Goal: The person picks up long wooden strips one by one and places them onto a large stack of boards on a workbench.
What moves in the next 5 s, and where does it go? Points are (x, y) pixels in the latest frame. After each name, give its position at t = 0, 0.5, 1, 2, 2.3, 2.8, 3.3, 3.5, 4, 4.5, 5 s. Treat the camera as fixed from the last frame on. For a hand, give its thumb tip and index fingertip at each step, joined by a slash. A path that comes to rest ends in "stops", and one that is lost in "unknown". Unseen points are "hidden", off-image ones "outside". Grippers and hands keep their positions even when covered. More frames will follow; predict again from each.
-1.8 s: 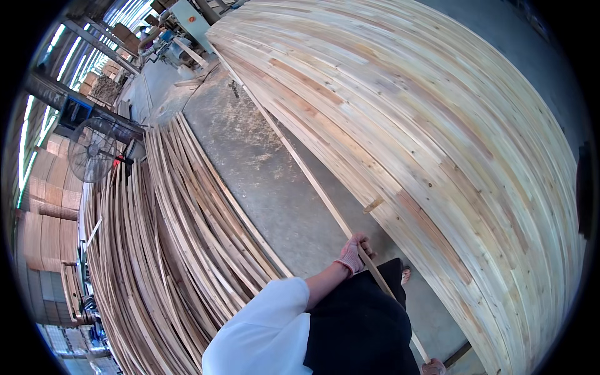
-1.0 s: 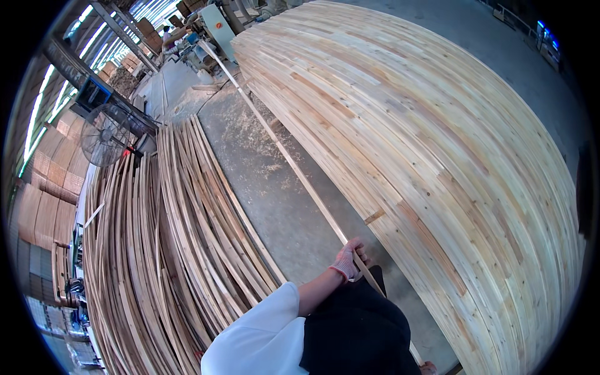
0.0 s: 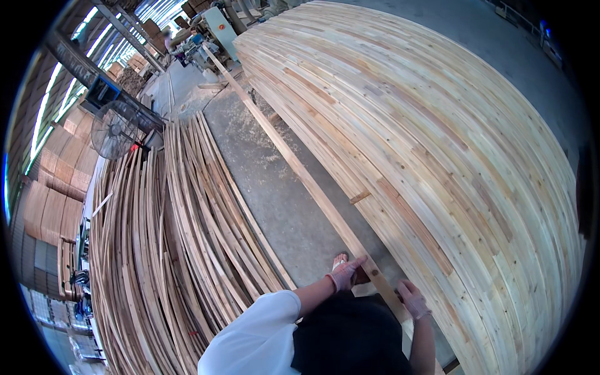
long wooden strip: (330, 214) (323, 192) (305, 149) (299, 146) (304, 131) (223, 61) (223, 61) (223, 61) (223, 61) (223, 61) hidden
long wooden strip: hidden hidden hidden hidden hidden (434, 244) (427, 238) (410, 210) (365, 177) (317, 174) (287, 175)
left hand: (363, 257)/(369, 261) (350, 227)/(355, 229) (294, 132)/(299, 134) (315, 177)/(324, 185) (335, 218)/(347, 228) (308, 180)/(321, 188) (338, 202)/(349, 212) (348, 206)/(356, 217) (368, 203)/(379, 214) (329, 195)/(343, 202) (306, 194)/(318, 199)
right hand: (400, 286)/(399, 284) (460, 372)/outside (447, 322)/(451, 324) (393, 261)/(402, 269) (371, 231)/(375, 230) (435, 278)/(448, 274) (444, 284)/(448, 280) (443, 284)/(445, 281) (438, 293)/(445, 289) (424, 371)/(436, 362) (418, 348)/(422, 344)

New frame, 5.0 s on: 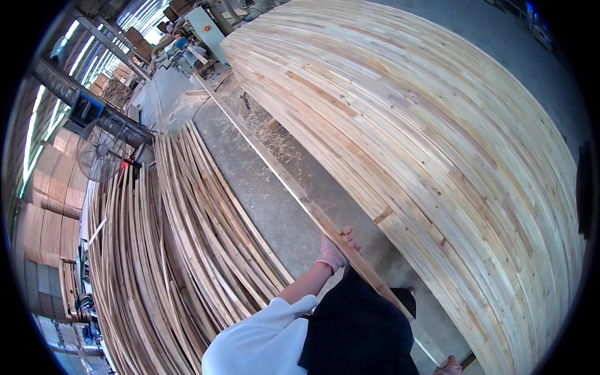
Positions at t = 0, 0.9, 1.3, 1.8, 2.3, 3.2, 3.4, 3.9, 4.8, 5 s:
long wooden strip: (317, 216) (354, 238) (368, 242) (341, 210) (311, 153) (323, 173) (337, 168) (225, 63) stops
long wooden strip: hidden hidden hidden hidden hidden hidden hidden (451, 266) (413, 229) (407, 239)
left hand: (332, 225)/(348, 231) (360, 248)/(383, 252) (414, 300)/(418, 303) (357, 224)/(364, 228) (300, 142)/(313, 143) (337, 202)/(342, 211) (370, 252)/(378, 256) (332, 203)/(344, 209) (380, 237)/(389, 247) (387, 236)/(398, 243)
right hand: (447, 360)/(451, 355) (453, 370)/(459, 364) (423, 320)/(434, 307) (481, 360)/(479, 363) (474, 304)/(468, 311) (429, 297)/(431, 300) (407, 276)/(408, 270) (452, 291)/(460, 288) (463, 302)/(469, 296) (457, 314)/(465, 308)

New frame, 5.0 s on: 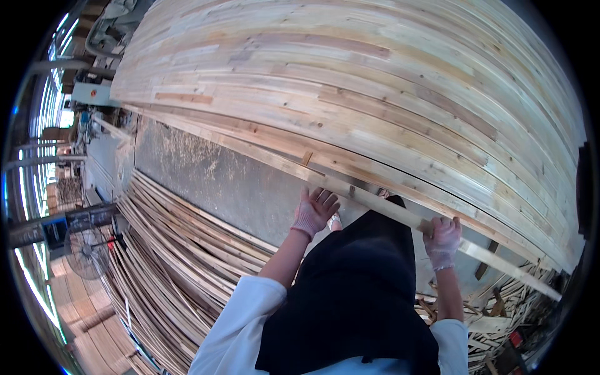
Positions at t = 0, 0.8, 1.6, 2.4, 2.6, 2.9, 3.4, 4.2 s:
long wooden strip: (323, 182) (272, 179) (245, 189) (275, 211) (264, 211) (246, 189) (183, 168) (196, 174)
left hand: (303, 188)/(322, 188) (258, 185)/(284, 182) (237, 198)/(253, 197) (331, 224)/(344, 222) (313, 223)/(329, 221) (257, 200)/(274, 197) (172, 158)/(185, 151) (239, 186)/(247, 190)
right hand: (428, 234)/(434, 224) (477, 281)/(492, 263) (441, 297)/(453, 279) (379, 251)/(382, 232) (451, 254)/(458, 249) (500, 281)/(503, 281) (431, 234)/(432, 240) (342, 229)/(357, 223)

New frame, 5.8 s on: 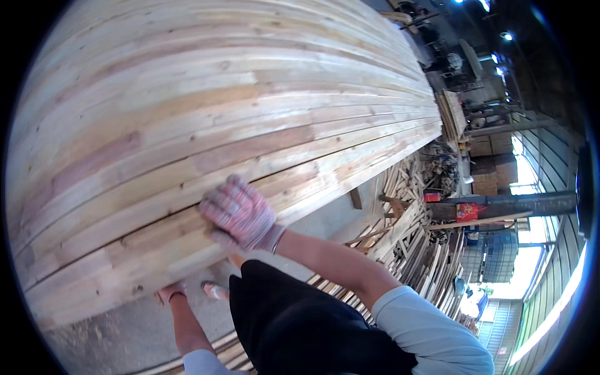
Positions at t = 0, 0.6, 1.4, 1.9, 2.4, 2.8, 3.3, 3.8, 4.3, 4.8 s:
long wooden strip: hidden hidden (186, 265) (176, 275) (144, 328) (140, 368) outside (173, 370) outside outside
left hand: (155, 277)/(156, 267) (145, 278)/(152, 267) (154, 274)/(157, 278) (159, 277)/(165, 274) (148, 323)/(158, 303) (139, 356)/(149, 352) outside/(138, 365) (245, 328)/(247, 314) outside/(118, 365) (135, 370)/(135, 353)
right hand: (215, 235)/(203, 204) (212, 234)/(201, 202) (244, 263)/(232, 246) (294, 220)/(293, 208) (332, 233)/(325, 218) (351, 249)/(348, 235) (333, 267)/(334, 251) (277, 311)/(263, 295) (376, 228)/(377, 223) (250, 319)/(257, 307)

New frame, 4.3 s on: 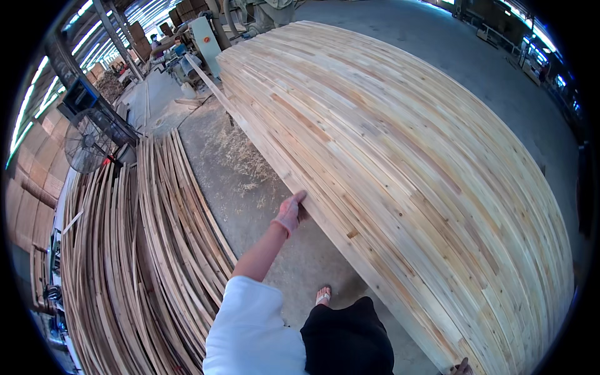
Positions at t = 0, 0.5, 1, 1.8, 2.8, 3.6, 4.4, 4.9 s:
long wooden strip: (307, 202) (297, 189) (294, 192) (288, 184) hidden hidden hidden hidden
long wooden strip: hidden hidden hidden hidden hidden hidden (474, 374) outside
left hand: (304, 192)/(309, 194) (306, 208)/(318, 213) (332, 250)/(334, 253) (339, 291)/(333, 294) (448, 359)/(445, 356) outside/(515, 370) outside/(512, 373) outside/(512, 374)
right hand: (460, 361)/(458, 367) (398, 290)/(396, 299) (352, 271)/(361, 262) (363, 350)/(360, 351) outside outside outside outside

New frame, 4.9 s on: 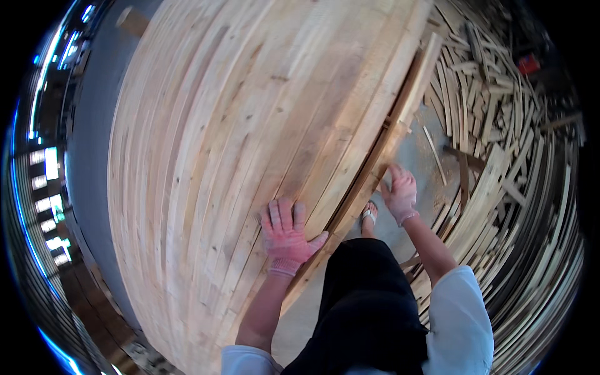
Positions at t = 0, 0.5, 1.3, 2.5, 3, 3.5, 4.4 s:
long wooden strip: (314, 267) (284, 312) (268, 354) (273, 366) (265, 364) outside outside
left hand: (326, 233)/(299, 203) (319, 256)/(290, 230) (265, 354)/(263, 352) (290, 349)/(293, 342) (271, 374)/(274, 367) outside/(248, 374) (260, 372)/(261, 369)
right hand: (384, 180)/(388, 167) (353, 211)/(344, 204) (385, 248)/(380, 237) (313, 324)/(311, 315) (366, 275)/(373, 263) (281, 334)/(286, 328) (281, 350)/(282, 342)

